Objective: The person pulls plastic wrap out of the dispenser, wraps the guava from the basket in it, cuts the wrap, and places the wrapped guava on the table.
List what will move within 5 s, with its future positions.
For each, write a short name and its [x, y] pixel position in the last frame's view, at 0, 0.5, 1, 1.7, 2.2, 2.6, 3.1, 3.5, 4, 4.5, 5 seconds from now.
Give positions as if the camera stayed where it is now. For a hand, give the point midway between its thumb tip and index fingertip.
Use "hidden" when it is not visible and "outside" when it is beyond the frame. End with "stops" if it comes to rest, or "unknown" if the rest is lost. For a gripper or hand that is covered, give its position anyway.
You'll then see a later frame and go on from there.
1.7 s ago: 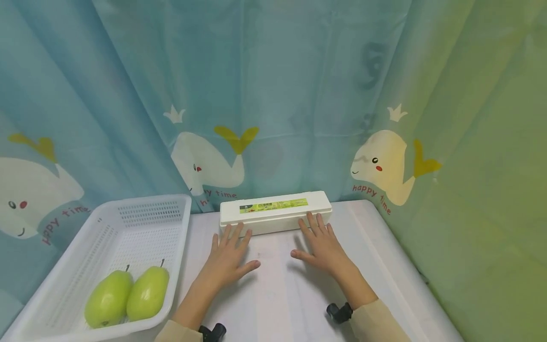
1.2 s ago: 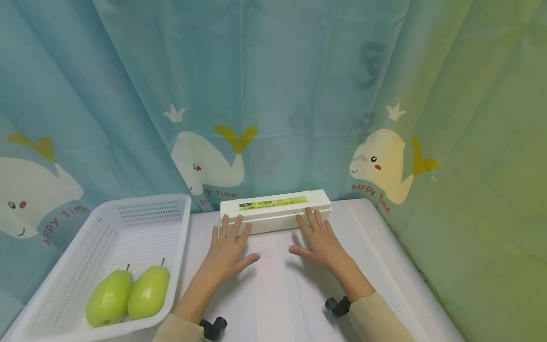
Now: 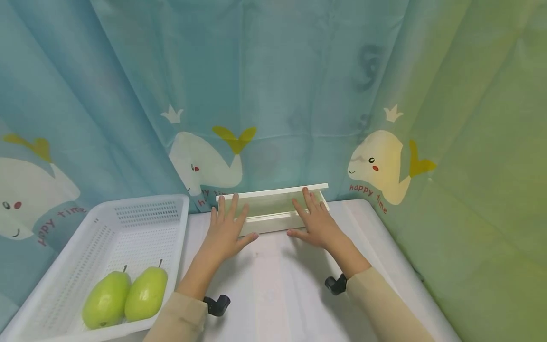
left hand: [252, 220] [251, 212] [250, 208] [249, 200] [249, 197] unknown

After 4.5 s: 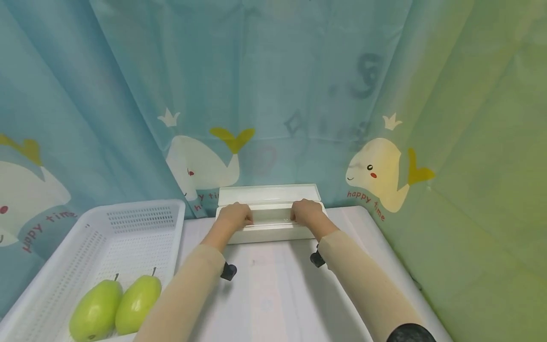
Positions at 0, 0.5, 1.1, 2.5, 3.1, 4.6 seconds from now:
left hand: [252, 225] [252, 228] [251, 227] [265, 220] [247, 219] [232, 220]
right hand: [299, 222] [294, 221] [296, 217] [293, 202] [294, 202] [299, 203]

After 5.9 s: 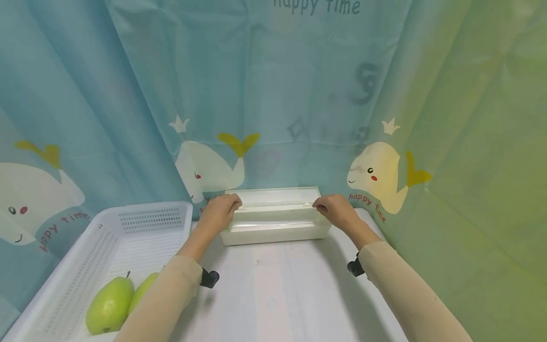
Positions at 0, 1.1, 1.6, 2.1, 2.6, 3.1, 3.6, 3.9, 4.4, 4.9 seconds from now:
clear plastic wrap sheet: [275, 213] [274, 204] [274, 202] [275, 201] [275, 198] [276, 197] [276, 194] [276, 192] stops
left hand: [239, 206] [234, 195] [232, 191] [232, 187] [231, 183] [231, 181] [229, 177] [229, 173] [229, 170] [227, 167]
right hand: [316, 208] [315, 191] [316, 187] [317, 184] [318, 180] [320, 177] [322, 173] [324, 170] [327, 166] [330, 164]

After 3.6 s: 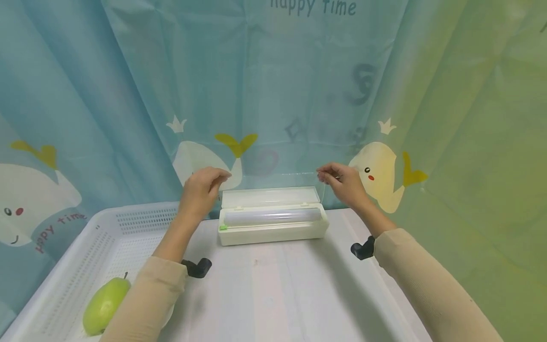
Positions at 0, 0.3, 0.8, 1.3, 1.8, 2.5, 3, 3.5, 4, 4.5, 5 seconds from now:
clear plastic wrap sheet: [273, 194] [274, 192] [275, 190] [275, 188] [276, 187] [277, 185] [278, 184] [279, 182] [278, 181] [280, 178] [282, 188]
left hand: [227, 177] [226, 173] [226, 170] [225, 167] [224, 165] [219, 161] [219, 158] [218, 155] [216, 152] [214, 147] [220, 160]
right hand: [320, 172] [321, 170] [324, 166] [327, 164] [330, 160] [333, 155] [339, 151] [344, 148] [347, 143] [353, 140] [351, 151]

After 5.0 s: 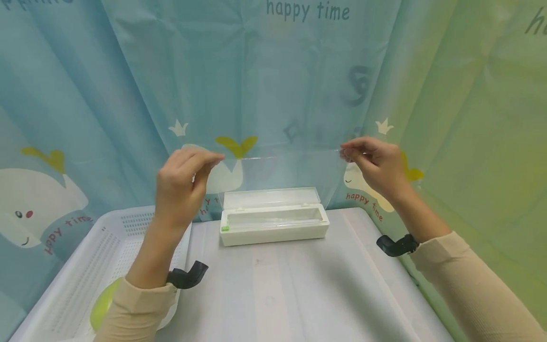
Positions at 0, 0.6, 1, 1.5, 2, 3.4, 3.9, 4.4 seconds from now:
clear plastic wrap sheet: [279, 186] [287, 199] [293, 208] [292, 222] [289, 252] [287, 286] stops
left hand: [218, 159] [243, 188] [256, 208] [238, 234] [229, 296] outside unknown
right hand: [346, 150] [364, 168] [378, 181] [378, 207] [375, 256] [348, 320] [342, 337] [333, 320]

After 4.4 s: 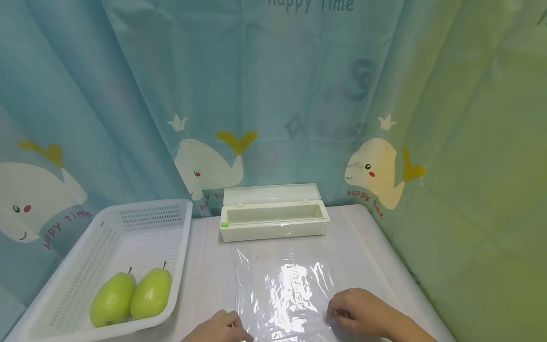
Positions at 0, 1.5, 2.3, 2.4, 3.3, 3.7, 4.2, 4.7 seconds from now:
right hand: [333, 317] [242, 225] [236, 221] [235, 221] [223, 225] [223, 224] stops

